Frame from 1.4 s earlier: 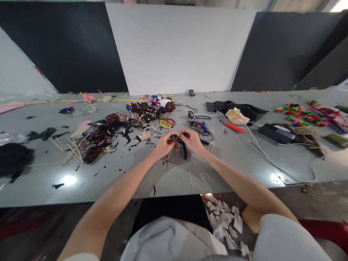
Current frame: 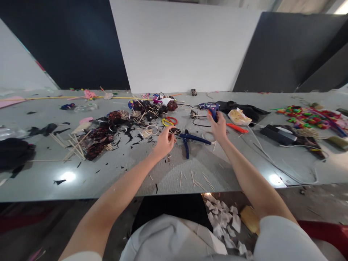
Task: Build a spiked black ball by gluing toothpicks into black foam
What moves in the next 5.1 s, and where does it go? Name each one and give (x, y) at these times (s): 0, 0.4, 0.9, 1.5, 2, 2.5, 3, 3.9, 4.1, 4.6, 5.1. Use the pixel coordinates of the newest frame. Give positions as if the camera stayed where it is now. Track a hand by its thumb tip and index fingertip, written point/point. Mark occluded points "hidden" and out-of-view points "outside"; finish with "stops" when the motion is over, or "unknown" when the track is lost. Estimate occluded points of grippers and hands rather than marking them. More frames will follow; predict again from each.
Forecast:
blue hot glue gun: (210, 108) (198, 114) (194, 117) stops
right hand: (208, 115)/(211, 113) (195, 123)/(201, 116) (193, 126)/(197, 117) stops

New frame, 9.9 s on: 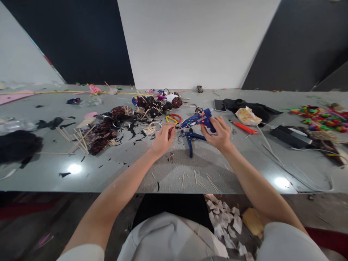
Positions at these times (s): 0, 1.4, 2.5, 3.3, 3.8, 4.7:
blue hot glue gun: (201, 118) (202, 118) (208, 110) (208, 111) (207, 111) (204, 113)
right hand: (201, 126)/(203, 118) (202, 126)/(204, 119) (209, 117)/(211, 116) (208, 118)/(209, 117) (207, 118)/(209, 117) (205, 120)/(207, 118)

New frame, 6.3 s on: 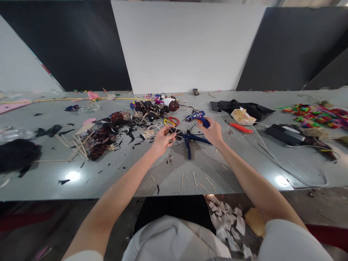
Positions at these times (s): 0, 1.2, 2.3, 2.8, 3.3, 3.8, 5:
blue hot glue gun: (197, 117) (196, 121) (196, 128) (200, 131) stops
left hand: (178, 134)/(175, 127) (180, 134)/(174, 130) (180, 134)/(175, 132) (182, 137)/(179, 136) stops
right hand: (199, 123)/(200, 121) (196, 126)/(198, 124) (192, 128)/(195, 124) (182, 137)/(182, 136) (183, 135)/(183, 137) (183, 134)/(183, 136) (189, 128)/(188, 130)

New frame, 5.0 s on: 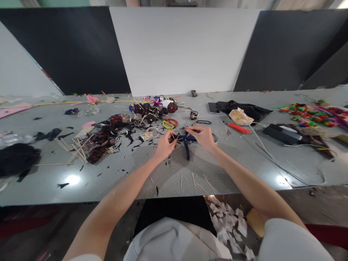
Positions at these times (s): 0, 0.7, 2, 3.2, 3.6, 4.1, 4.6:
left hand: (179, 139)/(176, 136) (179, 139)/(176, 136) (183, 140)/(181, 139) (182, 142)/(182, 141) (181, 140)/(179, 139) (176, 133)/(173, 132) (180, 136)/(176, 132)
right hand: (187, 129)/(186, 131) (193, 124)/(193, 136) (183, 136)/(181, 137) (182, 135)/(185, 139) (194, 124)/(196, 132) (208, 115)/(205, 124) (195, 124)/(194, 123)

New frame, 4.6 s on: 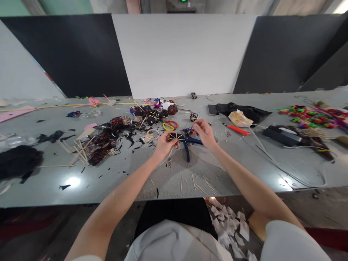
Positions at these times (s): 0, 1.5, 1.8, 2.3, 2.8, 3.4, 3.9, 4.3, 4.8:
black foam piece with toothpicks: (175, 137) (178, 138) (178, 139) (177, 138) (177, 138) (177, 138) (171, 135) (167, 131) (169, 132)
left hand: (179, 138)/(176, 134) (176, 141)/(177, 143) (178, 140)/(179, 143) (178, 140)/(177, 144) (178, 140)/(177, 143) (178, 140)/(175, 145) (172, 136)/(170, 142) (169, 132)/(168, 138) (172, 134)/(169, 139)
right hand: (194, 126)/(194, 125) (183, 138)/(177, 132) (183, 138)/(178, 136) (181, 138)/(180, 138) (181, 138)/(180, 139) (180, 137)/(181, 139) (191, 137)/(192, 135) (194, 136)/(196, 131) (196, 132)/(198, 132)

